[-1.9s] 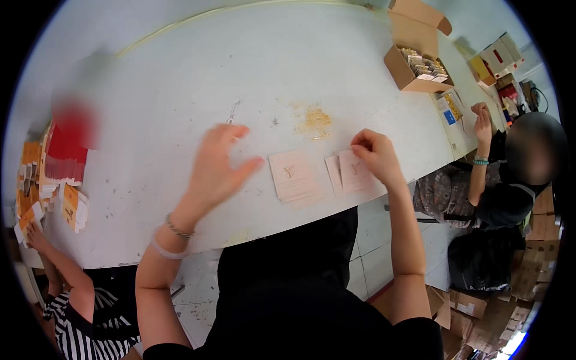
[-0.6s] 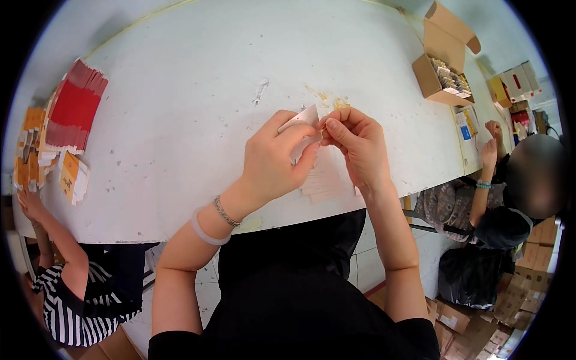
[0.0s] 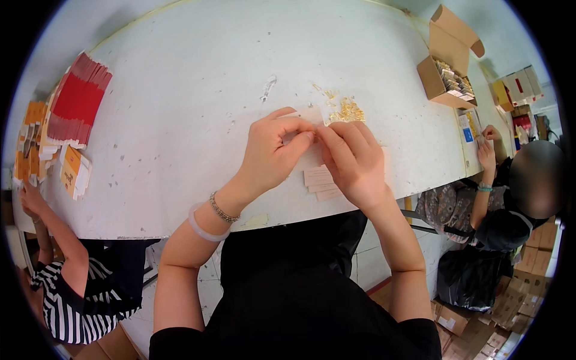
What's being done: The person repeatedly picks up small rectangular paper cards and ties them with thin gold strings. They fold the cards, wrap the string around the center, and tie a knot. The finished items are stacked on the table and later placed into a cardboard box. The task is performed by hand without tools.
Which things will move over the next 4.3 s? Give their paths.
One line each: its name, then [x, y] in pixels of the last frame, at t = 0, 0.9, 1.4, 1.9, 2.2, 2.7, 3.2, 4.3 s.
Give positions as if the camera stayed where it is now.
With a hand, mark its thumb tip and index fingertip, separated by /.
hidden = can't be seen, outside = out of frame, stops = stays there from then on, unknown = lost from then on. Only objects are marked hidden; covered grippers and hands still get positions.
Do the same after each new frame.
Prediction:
pale pink paper card: [308, 130] [306, 136] [306, 132] [305, 130] [308, 131] [313, 123] [313, 131] [372, 161]
small gold safety pin: [317, 131] [316, 133] [315, 136] [314, 134] [314, 135] [334, 121] [322, 112] hidden
left hand: [307, 133]/[312, 136] [307, 133]/[309, 140] [308, 134]/[308, 139] [307, 132]/[307, 138] [305, 132]/[303, 134] [306, 133]/[308, 113] [310, 141]/[310, 115] [364, 171]/[365, 148]
right hand: [328, 145]/[322, 126] [329, 147]/[323, 130] [325, 147]/[319, 133] [320, 140]/[323, 134] [323, 137]/[323, 136] [339, 121]/[336, 128] [329, 113]/[328, 118] [377, 143]/[377, 140]

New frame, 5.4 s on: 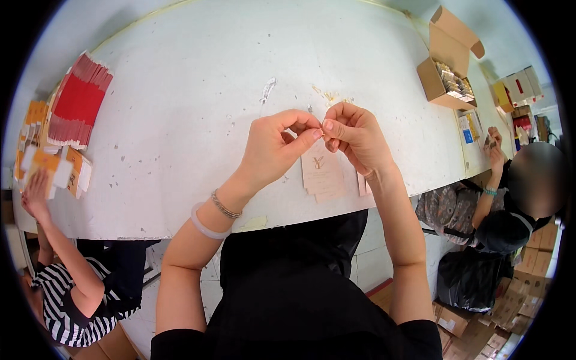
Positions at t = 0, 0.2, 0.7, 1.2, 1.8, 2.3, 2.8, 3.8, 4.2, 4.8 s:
pale pink paper card: [320, 166] [320, 166] [320, 166] [320, 166] [320, 166] [320, 166] [325, 139] [375, 167] [380, 165] [383, 180]
small gold safety pin: [322, 131] [318, 130] [323, 126] [337, 125] [343, 116] [361, 125] [335, 123] [377, 137] [380, 147] hidden
left hand: [315, 131]/[317, 130] [309, 130]/[312, 127] [312, 128]/[316, 126] [327, 135]/[331, 132] [330, 133]/[327, 132] [325, 162]/[308, 133] [324, 137]/[317, 124] [369, 169]/[363, 148] [369, 165]/[367, 157] [304, 152]/[297, 127]
right hand: [323, 120]/[323, 124] [324, 120]/[322, 124] [328, 119]/[327, 132] [339, 124]/[342, 135] [342, 119]/[343, 131] [364, 126]/[362, 134] [338, 128]/[340, 130] [380, 132]/[380, 134] [385, 147]/[387, 145] [357, 128]/[356, 118]

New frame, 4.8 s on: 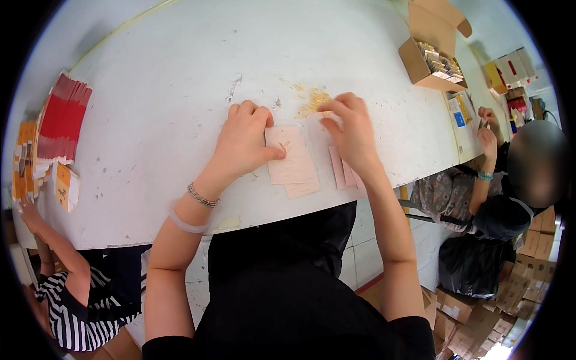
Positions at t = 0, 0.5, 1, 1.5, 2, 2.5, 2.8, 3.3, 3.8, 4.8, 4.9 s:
pale pink paper card: [285, 148] [280, 119] [280, 119] [280, 129] [278, 131] [289, 143] [330, 173] [361, 186] [378, 193] [371, 172] [363, 178]
small gold safety pin: hidden [298, 118] [294, 118] [305, 105] [297, 107] [314, 122] [342, 148] [358, 147] [360, 151] [353, 138] [354, 139]
left hand: [275, 149]/[266, 125] [277, 124]/[282, 115] [281, 121]/[282, 119] [281, 126]/[280, 103] [282, 128]/[280, 103] [290, 137]/[305, 126] [310, 151]/[332, 146] [334, 156]/[352, 133] [344, 169]/[350, 150] [303, 119]/[300, 114] [291, 111]/[291, 107]
right hand: [328, 120]/[324, 110] [305, 118]/[305, 117] [299, 119]/[300, 122] [312, 114]/[310, 107] [313, 121]/[306, 108] [321, 127]/[313, 110] [343, 150]/[339, 146] [364, 145]/[358, 147] [360, 152]/[360, 152] [359, 141]/[359, 138] [368, 134]/[369, 132]

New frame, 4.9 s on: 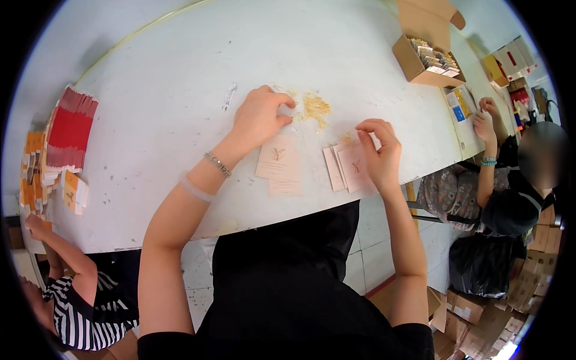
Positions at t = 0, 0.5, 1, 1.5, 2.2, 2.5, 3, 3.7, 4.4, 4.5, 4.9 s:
pale pink paper card: [277, 157] [277, 157] [277, 157] [277, 157] [277, 155] [279, 154] [279, 152] [300, 143] [364, 158] [364, 162] [352, 168]
small gold safety pin: hidden [292, 113] [288, 119] [294, 128] [299, 135] [292, 131] [288, 125] [309, 124] [365, 122] [360, 131] [344, 139]
left hand: [284, 115]/[283, 111] [286, 118]/[286, 117] [284, 121]/[282, 107] [288, 125]/[282, 115] [271, 156]/[266, 129] [273, 151]/[265, 134] [280, 143]/[273, 136] [296, 144]/[292, 137] [352, 147]/[346, 134] [351, 153]/[344, 142] [314, 141]/[315, 132]
right hand: [361, 133]/[361, 131] [301, 118]/[298, 110] [297, 120]/[299, 120] [304, 126]/[305, 128] [308, 135]/[305, 129] [299, 134]/[298, 132] [298, 130]/[295, 120] [317, 130]/[312, 120] [367, 119]/[366, 118] [363, 129]/[362, 129] [349, 142]/[350, 139]

